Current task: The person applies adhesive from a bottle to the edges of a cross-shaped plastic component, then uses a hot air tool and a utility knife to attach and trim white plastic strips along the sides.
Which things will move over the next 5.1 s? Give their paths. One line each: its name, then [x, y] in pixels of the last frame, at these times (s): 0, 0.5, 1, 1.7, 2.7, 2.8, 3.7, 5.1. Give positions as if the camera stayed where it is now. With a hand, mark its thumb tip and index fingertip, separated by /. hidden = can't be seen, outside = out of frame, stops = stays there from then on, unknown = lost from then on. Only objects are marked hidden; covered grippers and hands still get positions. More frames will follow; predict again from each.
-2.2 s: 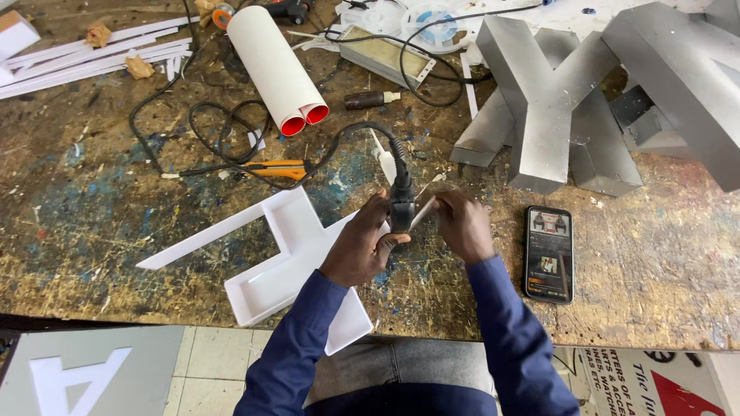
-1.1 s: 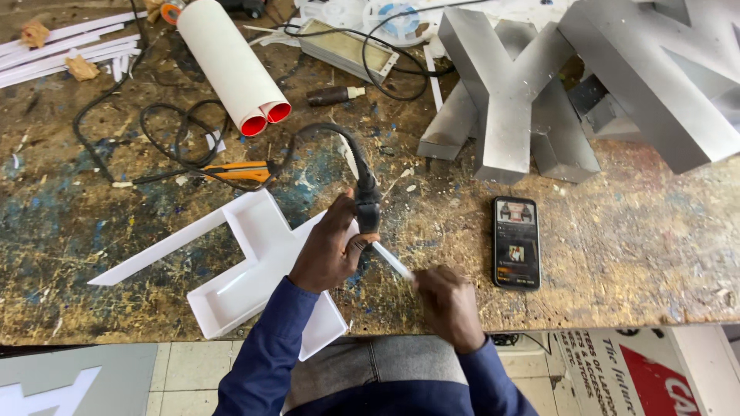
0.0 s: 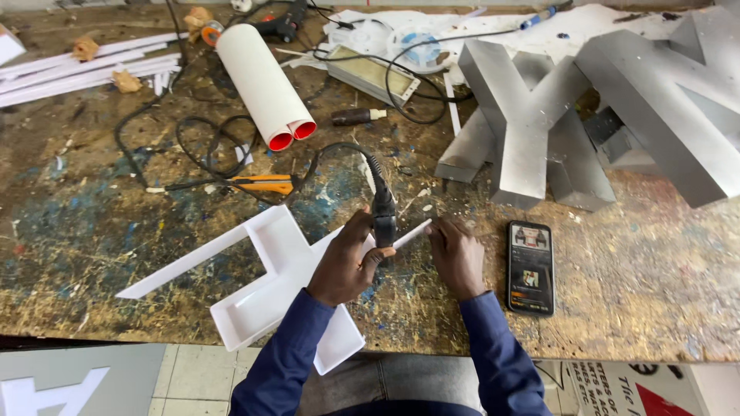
black electric heating tongs: [384, 222] [318, 116] [339, 119] [346, 122] stops
white glue bottle with long nozzle: [370, 177] [370, 177] [380, 179] [441, 189] stops
orange utility knife: [261, 184] [261, 184] [261, 184] [264, 181] [434, 204] [423, 222] [402, 249] [406, 246]
white cross-shaped plastic letter: [287, 283] [300, 270] [300, 270] [300, 270] [285, 277] [284, 275] [288, 235] [291, 215]
short white plastic strip: [414, 232] [412, 237] [398, 236] [398, 236] [402, 234] [399, 242] [411, 234] [411, 234]
left hand: [392, 249]/[387, 225] [323, 108]/[322, 109] [334, 106]/[332, 123] [292, 195]/[294, 168] [374, 275]/[366, 222] [362, 268]/[363, 224] [369, 255]/[364, 218] [371, 260]/[350, 210]
right hand: [430, 229]/[432, 224] [435, 232]/[431, 227] [379, 203]/[376, 184] [433, 207]/[442, 184] [421, 219]/[430, 203] [421, 235]/[425, 221] [411, 279]/[412, 255] [423, 280]/[418, 264]

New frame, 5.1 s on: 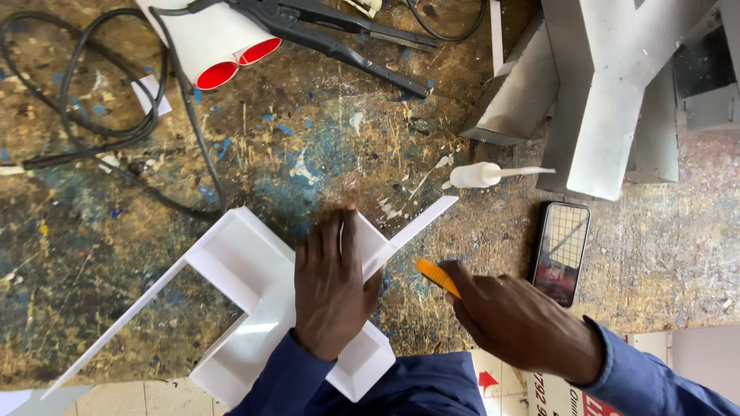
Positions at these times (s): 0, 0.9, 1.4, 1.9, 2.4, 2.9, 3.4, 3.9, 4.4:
orange utility knife: [438, 276] [431, 292] [425, 290] [426, 258] [414, 271] [446, 302] [424, 297] [415, 285] [410, 300]
white cross-shaped plastic letter: [281, 300] [271, 319] [271, 320] [273, 311] [261, 288] [252, 300] [249, 309] [248, 318] [249, 322]
left hand: [379, 267]/[350, 206] [372, 274]/[351, 214] [374, 287]/[351, 214] [374, 283]/[354, 208] [371, 266]/[354, 202] [373, 290]/[361, 223] [379, 289]/[361, 224] [379, 285]/[359, 226] [381, 282]/[360, 230]
right hand: [451, 304]/[442, 276] [442, 315]/[438, 291] [438, 310]/[435, 290] [425, 280]/[425, 274] [425, 293]/[423, 279] [438, 321]/[433, 271] [429, 304]/[411, 285] [420, 289]/[403, 280] [413, 307]/[399, 290]

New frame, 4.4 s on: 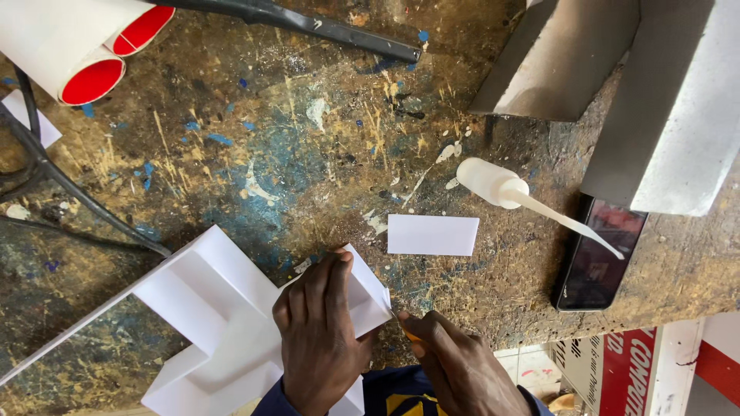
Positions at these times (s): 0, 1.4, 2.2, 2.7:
orange utility knife: [412, 335] [405, 328] [410, 325] [405, 309]
right hand: [415, 345]/[399, 322] [403, 338]/[398, 318] [415, 336]/[409, 306] [404, 319]/[408, 322]

